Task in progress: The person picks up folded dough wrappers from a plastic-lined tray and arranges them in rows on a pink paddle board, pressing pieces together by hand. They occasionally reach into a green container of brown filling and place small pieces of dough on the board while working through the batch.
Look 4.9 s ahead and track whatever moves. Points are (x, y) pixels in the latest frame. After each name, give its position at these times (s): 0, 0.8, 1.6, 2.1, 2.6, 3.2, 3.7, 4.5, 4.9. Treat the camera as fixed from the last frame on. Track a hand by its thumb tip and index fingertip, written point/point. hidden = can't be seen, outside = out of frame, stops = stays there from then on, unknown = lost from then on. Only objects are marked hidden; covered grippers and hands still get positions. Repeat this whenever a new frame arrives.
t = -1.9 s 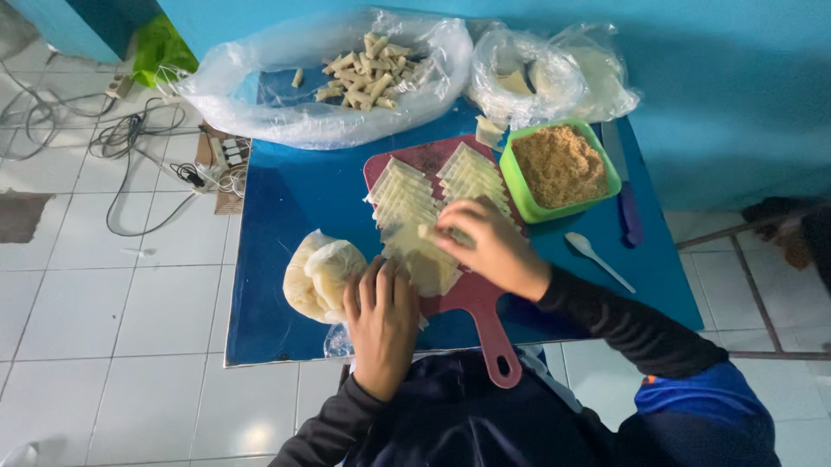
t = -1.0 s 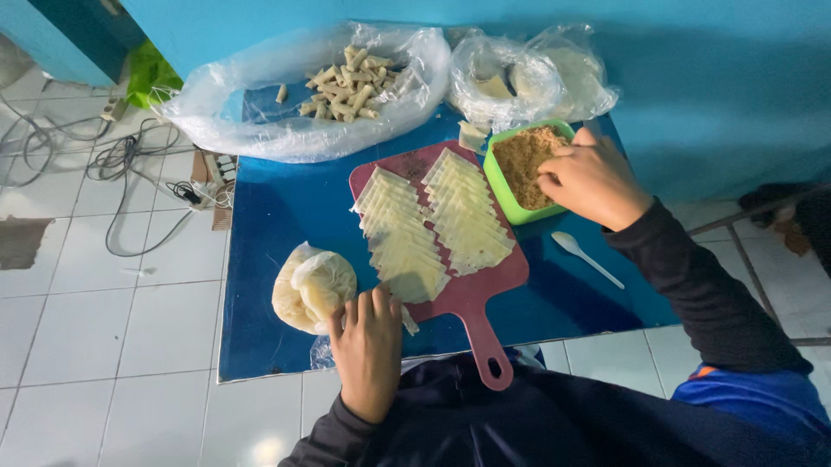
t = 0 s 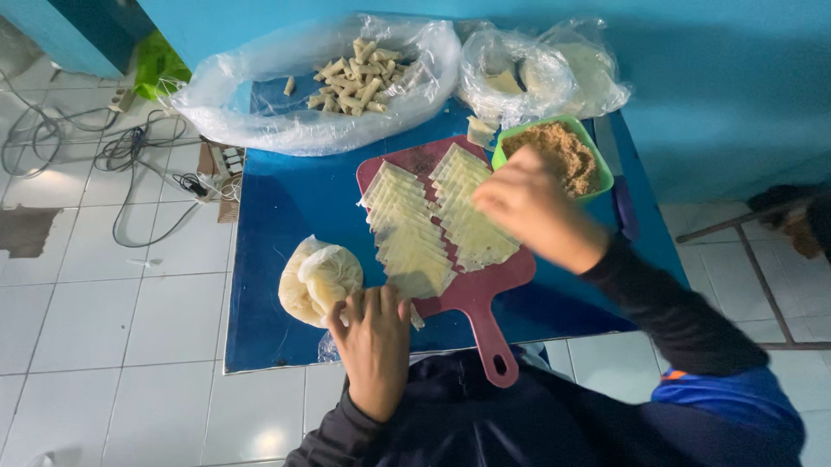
left hand: (405, 300)/(391, 291) (406, 296)/(393, 293) (414, 287)/(410, 275) (416, 298)/(412, 279) (408, 298)/(409, 282) (421, 298)/(415, 281) (424, 298)/(410, 268) (408, 306)/(404, 289) (416, 317)/(416, 298)
right hand: (482, 206)/(483, 203) (432, 294)/(425, 282) (433, 284)/(438, 272) (451, 281)/(458, 273) (453, 283)/(458, 275) (436, 288)/(434, 273) (440, 284)/(434, 273) (444, 297)/(433, 286) (447, 298)/(430, 290)

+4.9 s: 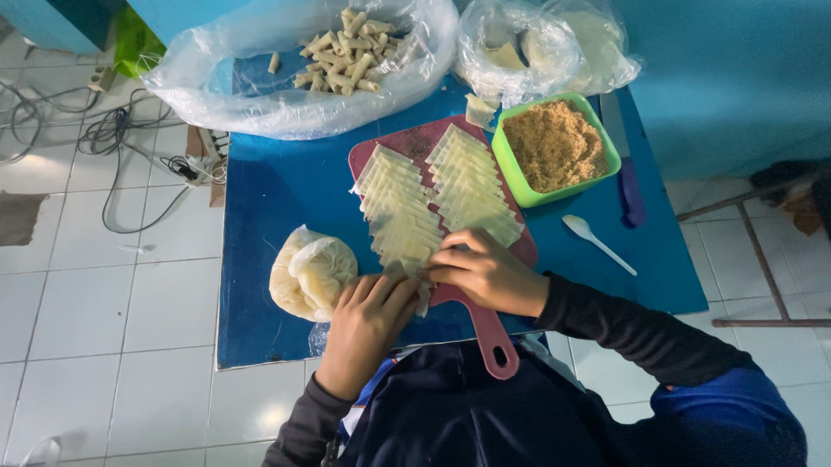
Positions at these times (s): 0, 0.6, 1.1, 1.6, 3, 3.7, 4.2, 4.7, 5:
left hand: (415, 305)/(414, 285) (397, 287)/(402, 260) (398, 282)/(396, 264) (387, 297)/(387, 279) (400, 299)/(403, 271) (405, 306)/(417, 273) stops
right hand: (446, 284)/(429, 276) (455, 275)/(436, 267) (452, 269)/(438, 261) (450, 281)/(441, 273) (432, 283)/(440, 275) (443, 282)/(446, 271) (444, 312)/(445, 301) (427, 275)/(431, 265) (444, 260)/(443, 250)

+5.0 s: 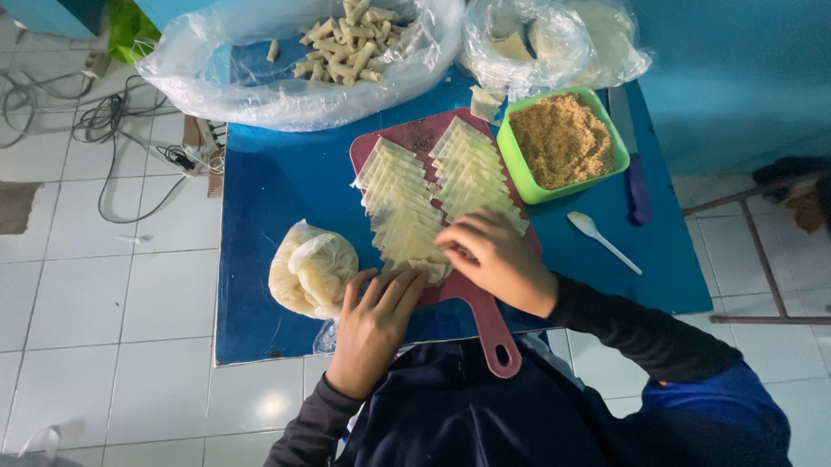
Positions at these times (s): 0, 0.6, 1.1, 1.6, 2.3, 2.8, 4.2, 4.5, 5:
left hand: (408, 306)/(421, 268) (408, 306)/(425, 265) (410, 308)/(425, 269) (407, 304)/(418, 271) (415, 275)/(412, 262) (419, 272)/(412, 256) (409, 289)/(414, 265) (415, 273)/(412, 255) (410, 274)/(410, 248)
right hand: (446, 255)/(445, 246) (453, 267)/(456, 258) (443, 270)/(439, 260) (450, 284)/(436, 268) (439, 287)/(433, 258) (432, 263)/(430, 250) (441, 275)/(433, 257) (434, 268)/(430, 251) (433, 262)/(429, 246)

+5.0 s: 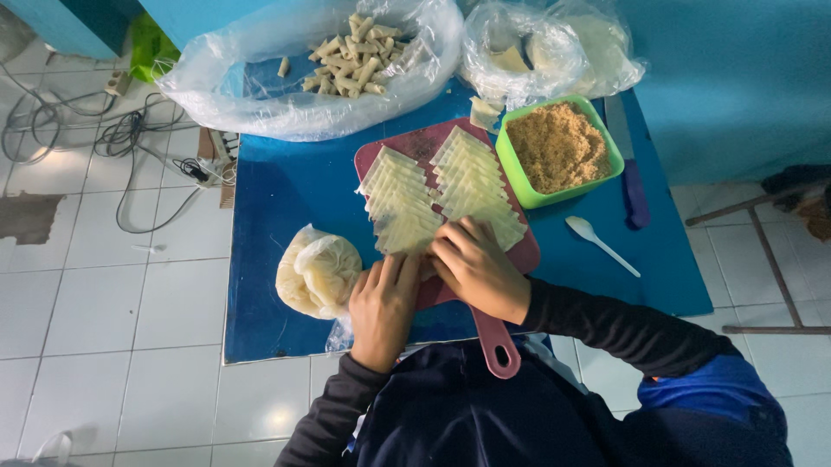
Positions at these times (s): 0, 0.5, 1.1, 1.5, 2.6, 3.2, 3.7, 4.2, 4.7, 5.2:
thin dough wrapper with a ragged edge: (426, 267) (425, 270) (425, 268) (424, 265) (422, 178) hidden hidden hidden hidden hidden
left hand: (413, 279)/(413, 254) (411, 283)/(413, 256) (410, 284)/(411, 248) (413, 271)/(402, 241) (416, 273)/(406, 254) (415, 278)/(410, 257) (397, 280)/(386, 268) (405, 279)/(390, 274) stops
right hand: (436, 268)/(432, 252) (440, 269)/(433, 253) (440, 267)/(430, 245) (438, 262)/(426, 246) (429, 182)/(424, 173) (549, 119)/(546, 120) (543, 176)/(539, 168) (552, 156)/(558, 152) (423, 260)/(421, 253) (429, 273)/(421, 260)

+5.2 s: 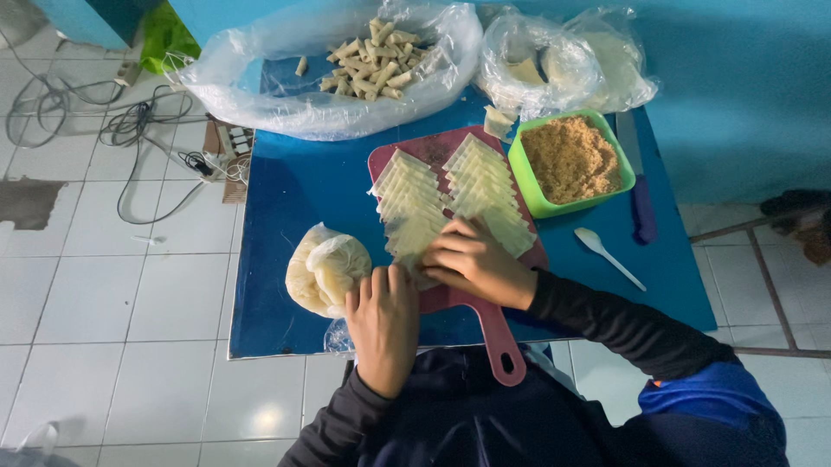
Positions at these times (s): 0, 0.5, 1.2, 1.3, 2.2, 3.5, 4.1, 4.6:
left hand: (409, 280)/(399, 278) (415, 278)/(405, 272) (419, 286)/(414, 269) (419, 286)/(413, 266) (410, 273)/(402, 253) (423, 307)/(435, 267) (422, 307)/(435, 271) (418, 309)/(431, 274)
right hand: (433, 278)/(425, 264) (437, 267)/(431, 257) (439, 269)/(438, 255) (440, 268)/(434, 254) (435, 272)/(436, 262) (445, 269)/(440, 253) (447, 274)/(441, 264) (453, 283)/(435, 269)

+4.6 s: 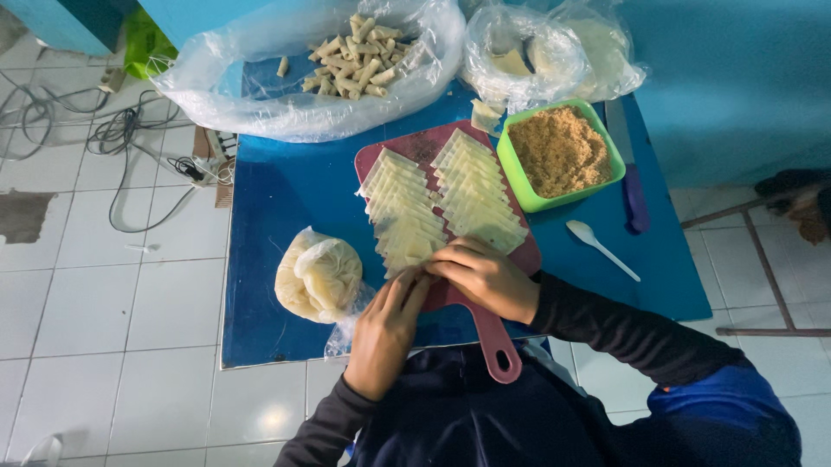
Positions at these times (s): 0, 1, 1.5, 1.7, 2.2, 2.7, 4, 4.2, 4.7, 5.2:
thin pale dough wrapper: (421, 265) (420, 262) (420, 262) (421, 262) (422, 265) (424, 263) (422, 261) (422, 259) (423, 252) (416, 214)
left hand: (414, 308)/(425, 272) (414, 273)/(411, 259) (415, 264)/(409, 257) (414, 266)/(413, 254) (411, 282)/(413, 263) (408, 279)/(413, 251) (412, 271)/(406, 242) (414, 266)/(406, 238) (414, 262)/(405, 228) (412, 266)/(388, 227)
right hand: (448, 280)/(430, 267) (438, 271)/(431, 256) (435, 258)/(427, 247) (436, 262)/(427, 247) (440, 274)/(433, 258) (436, 260)/(427, 247) (442, 265)/(428, 246) (444, 267)/(426, 243) (439, 254)/(424, 230) (419, 225)/(419, 216)

